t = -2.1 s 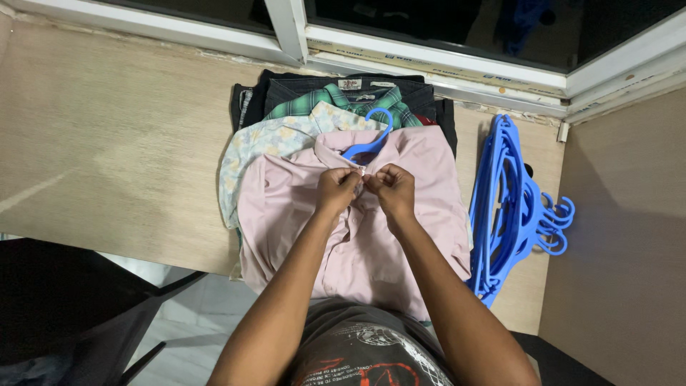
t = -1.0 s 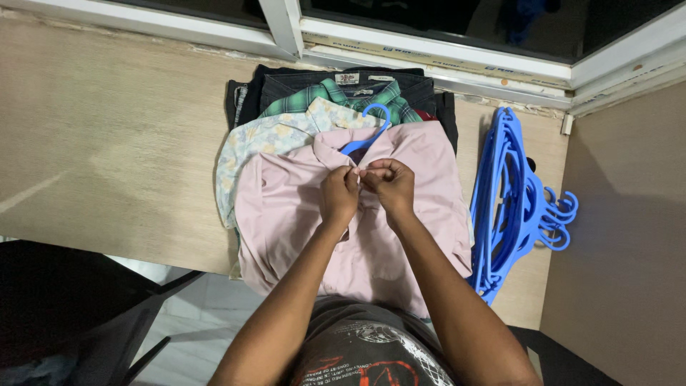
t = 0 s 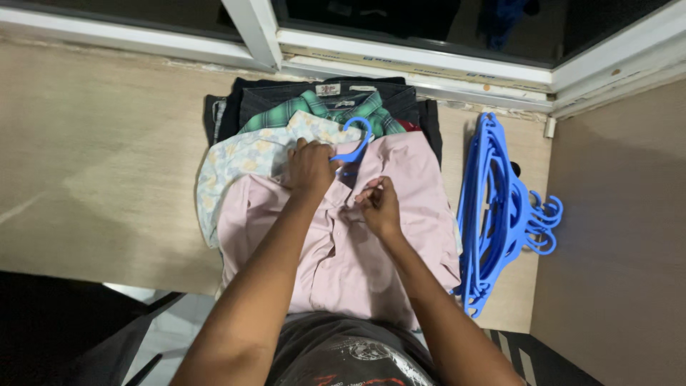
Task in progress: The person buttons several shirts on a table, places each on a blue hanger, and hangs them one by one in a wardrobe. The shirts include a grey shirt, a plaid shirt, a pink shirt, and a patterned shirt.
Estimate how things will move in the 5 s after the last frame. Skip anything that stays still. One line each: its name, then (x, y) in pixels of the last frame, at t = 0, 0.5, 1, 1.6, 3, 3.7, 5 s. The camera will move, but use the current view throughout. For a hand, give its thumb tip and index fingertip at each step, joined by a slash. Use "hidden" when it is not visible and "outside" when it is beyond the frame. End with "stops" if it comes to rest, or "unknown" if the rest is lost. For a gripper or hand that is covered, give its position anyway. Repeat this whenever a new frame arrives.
pink shirt: (341, 231) (337, 223) (314, 370) outside hidden hidden hidden
blue plastic hanger: (349, 154) (326, 124) hidden hidden hidden hidden hidden
left hand: (338, 161)/(332, 156) (304, 131)/(293, 121) unknown
right hand: (363, 201)/(370, 187) (405, 176)/(415, 166) unknown

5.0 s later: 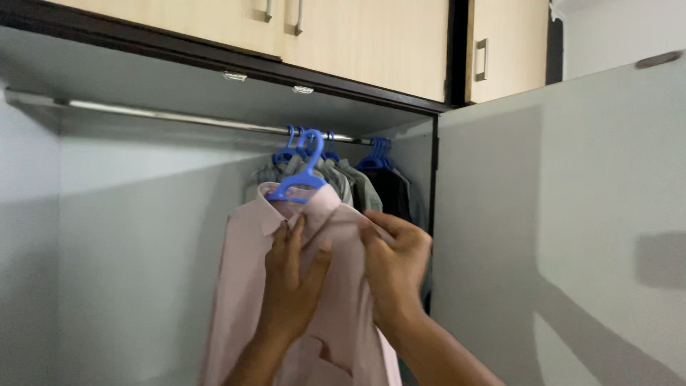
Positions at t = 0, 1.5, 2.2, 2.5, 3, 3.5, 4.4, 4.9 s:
pink shirt: (305, 295) (276, 245) (276, 261) (285, 287) (285, 287) (285, 287) hidden hidden
blue plastic hanger: (301, 180) (273, 151) (280, 144) (280, 144) hidden hidden hidden hidden
left hand: (324, 254)/(296, 221) (298, 171)/(278, 158) (268, 190)/(262, 179) (267, 253)/(259, 240) (294, 375)/(288, 362) outside unknown
right hand: (362, 219)/(366, 213) (310, 168)/(309, 158) (296, 198)/(294, 186) (281, 261)/(280, 249) outside/(310, 379) outside unknown

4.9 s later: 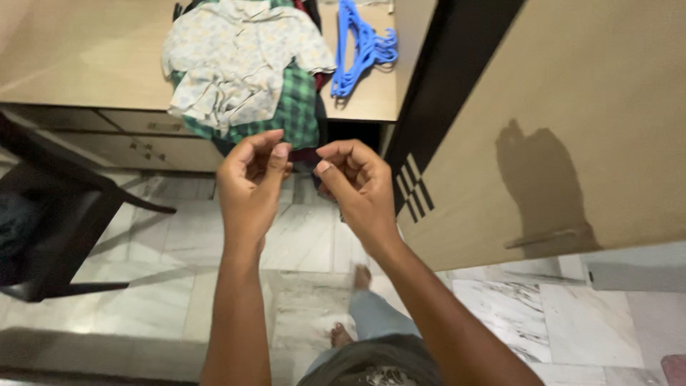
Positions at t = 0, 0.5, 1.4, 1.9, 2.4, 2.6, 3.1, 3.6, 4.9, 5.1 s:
white pastel patterned shirt: (244, 59) (244, 59) (244, 59) (244, 59) (323, 22) (326, 27) (330, 26) (328, 32) outside outside
blue plastic hanger: hidden hidden hidden hidden hidden hidden hidden (427, 43) (272, 42) (292, 42)
left hand: (286, 143)/(282, 134) (307, 78)/(303, 76) (277, 33)/(278, 35) (309, 48)/(309, 50) (315, 54)/(316, 52) (316, 55)/(317, 53) (334, 56)/(334, 52) (338, 54)/(340, 50) (269, 49)/(268, 49) (288, 51)/(286, 52)
right hand: (321, 162)/(320, 154) (315, 102)/(314, 99) (297, 59)/(296, 58) (354, 49)/(354, 47) (328, 54)/(323, 47) (330, 52)/(324, 44) (363, 44)/(364, 47) (420, 62)/(424, 60) (357, 21)/(357, 13) (353, 18)/(351, 14)

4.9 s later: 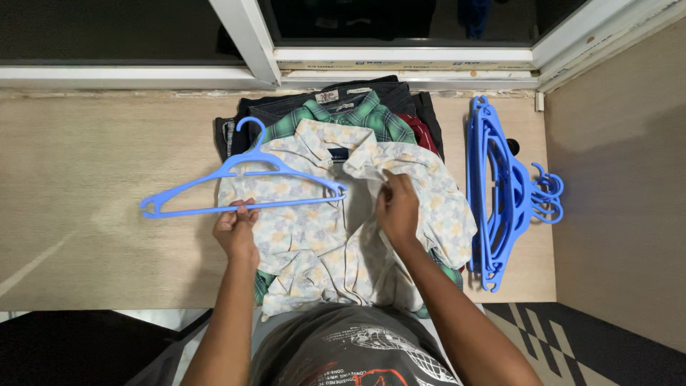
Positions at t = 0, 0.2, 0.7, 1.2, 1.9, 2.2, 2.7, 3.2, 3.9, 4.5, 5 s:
white pastel patterned shirt: (343, 220) (339, 220) (347, 223) (346, 223) (348, 225) (349, 228) (350, 232) (348, 232) (344, 228) stops
blue plastic hanger: (249, 177) (280, 169) (333, 159) (336, 160) (334, 159) (339, 153) (349, 162) (347, 145) stops
left hand: (245, 205)/(244, 202) (274, 200)/(272, 196) (340, 193)/(337, 190) (320, 185)/(312, 190) (249, 193)/(256, 194) (260, 186)/(268, 192) (253, 185)/(258, 172) (311, 198)/(305, 190) (332, 218)/(329, 219) (343, 222)/(341, 223) (343, 222)/(340, 223)
right hand: (384, 191)/(384, 174) (379, 196)/(375, 186) (364, 215)/(349, 186) (366, 195)/(362, 189) (369, 189)/(365, 185) (367, 186)/(367, 182) (377, 204)/(377, 194) (383, 186)/(392, 170) (358, 223)/(356, 222) (353, 223)/(351, 224) (350, 226)/(348, 227)

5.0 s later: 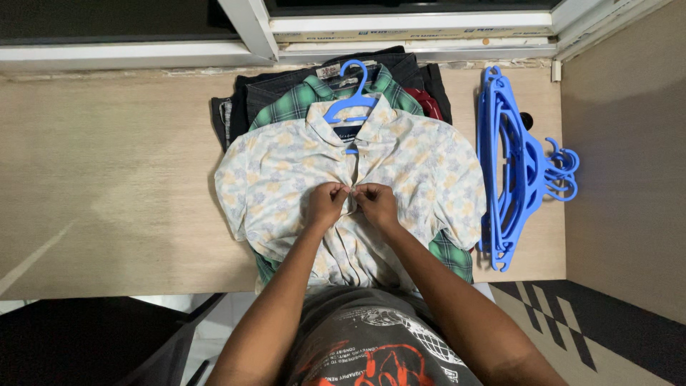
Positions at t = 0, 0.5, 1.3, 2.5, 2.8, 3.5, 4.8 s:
left hand: (347, 189)/(344, 190) (349, 186)/(348, 192) (345, 190)/(340, 191) (344, 159)/(336, 158) (338, 150)/(326, 150) (338, 137)/(337, 133) (340, 156)/(311, 135)
right hand: (355, 193)/(353, 194) (352, 194)/(353, 194) (365, 191)/(366, 189) (363, 170)/(360, 163) (361, 164)/(360, 162) (357, 142)/(357, 142) (368, 170)/(368, 173)

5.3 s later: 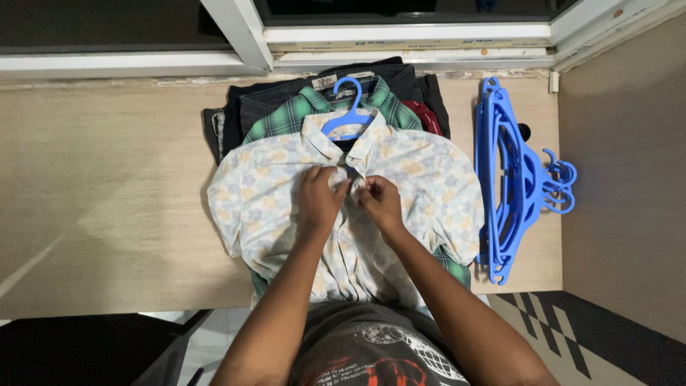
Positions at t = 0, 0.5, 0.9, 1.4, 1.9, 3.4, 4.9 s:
left hand: (341, 183)/(334, 175) (338, 211)/(335, 192) (343, 194)/(338, 195) (346, 195)/(345, 194) (348, 194)/(346, 196) (342, 167)/(338, 169) (349, 165)/(345, 163)
right hand: (361, 191)/(359, 191) (360, 196)/(358, 196) (357, 198)/(355, 195) (356, 195)/(354, 196) (352, 200)/(353, 197) (361, 176)/(361, 173) (353, 167)/(352, 169)

